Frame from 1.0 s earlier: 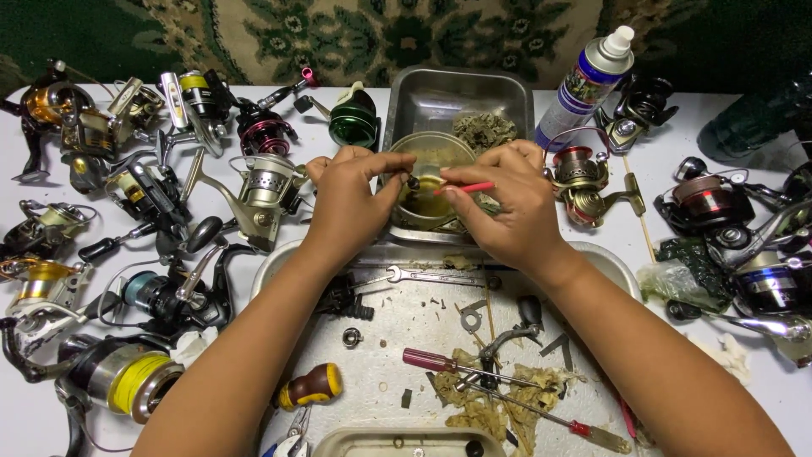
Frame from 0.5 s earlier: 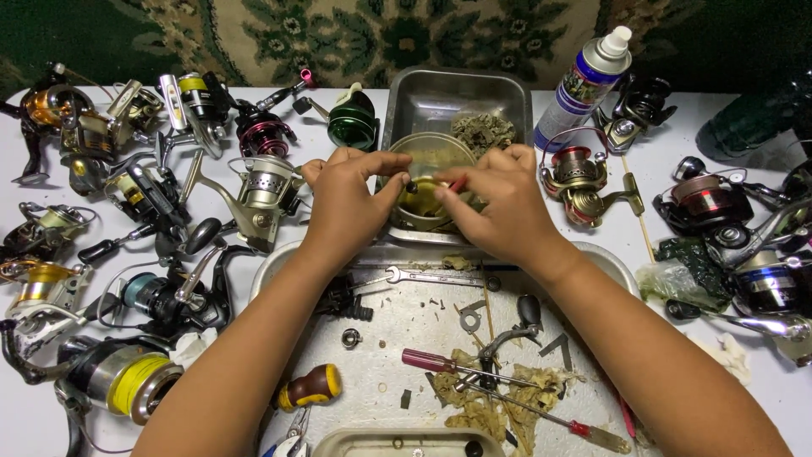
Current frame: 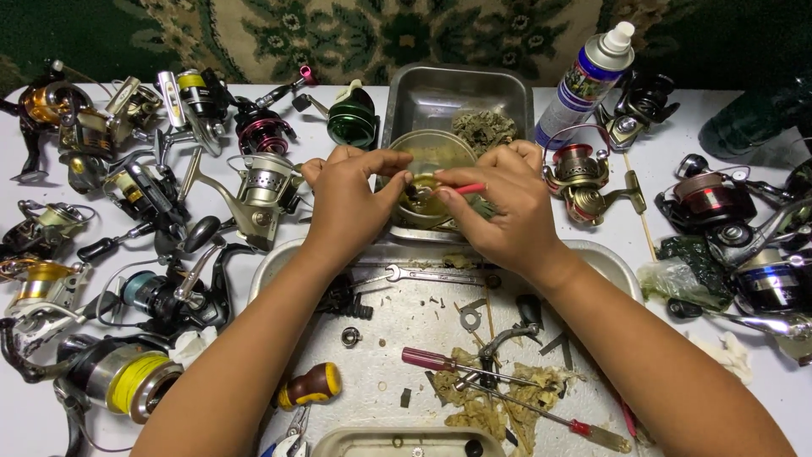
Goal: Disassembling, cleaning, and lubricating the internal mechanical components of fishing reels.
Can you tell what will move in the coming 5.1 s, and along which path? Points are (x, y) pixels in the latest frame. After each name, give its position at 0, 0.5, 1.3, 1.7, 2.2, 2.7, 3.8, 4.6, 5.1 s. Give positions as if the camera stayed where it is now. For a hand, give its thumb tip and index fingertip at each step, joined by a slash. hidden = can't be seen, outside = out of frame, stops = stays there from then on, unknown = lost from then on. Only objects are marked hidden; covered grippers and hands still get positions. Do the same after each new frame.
small red-handled brush: (457, 190) (458, 190) (469, 179) (471, 170) (470, 174) (461, 172) (443, 201) stops
small metal pinion gear shaft: (412, 189) (411, 190) (413, 186) (414, 187) (414, 188) (414, 188) (429, 171) stops
left hand: (405, 180)/(412, 162) (402, 181)/(409, 163) (404, 184)/(415, 159) (404, 185)/(416, 162) (406, 184)/(420, 160) (407, 182)/(415, 158) (424, 173)/(419, 137) (418, 182)/(419, 172) (423, 185)/(421, 168)
right hand: (442, 187)/(438, 176) (443, 188)/(440, 177) (457, 180)/(452, 167) (462, 171)/(459, 156) (460, 173)/(454, 156) (458, 170)/(461, 142) (446, 176)/(441, 162) (456, 166)/(451, 159) (454, 166)/(454, 162)

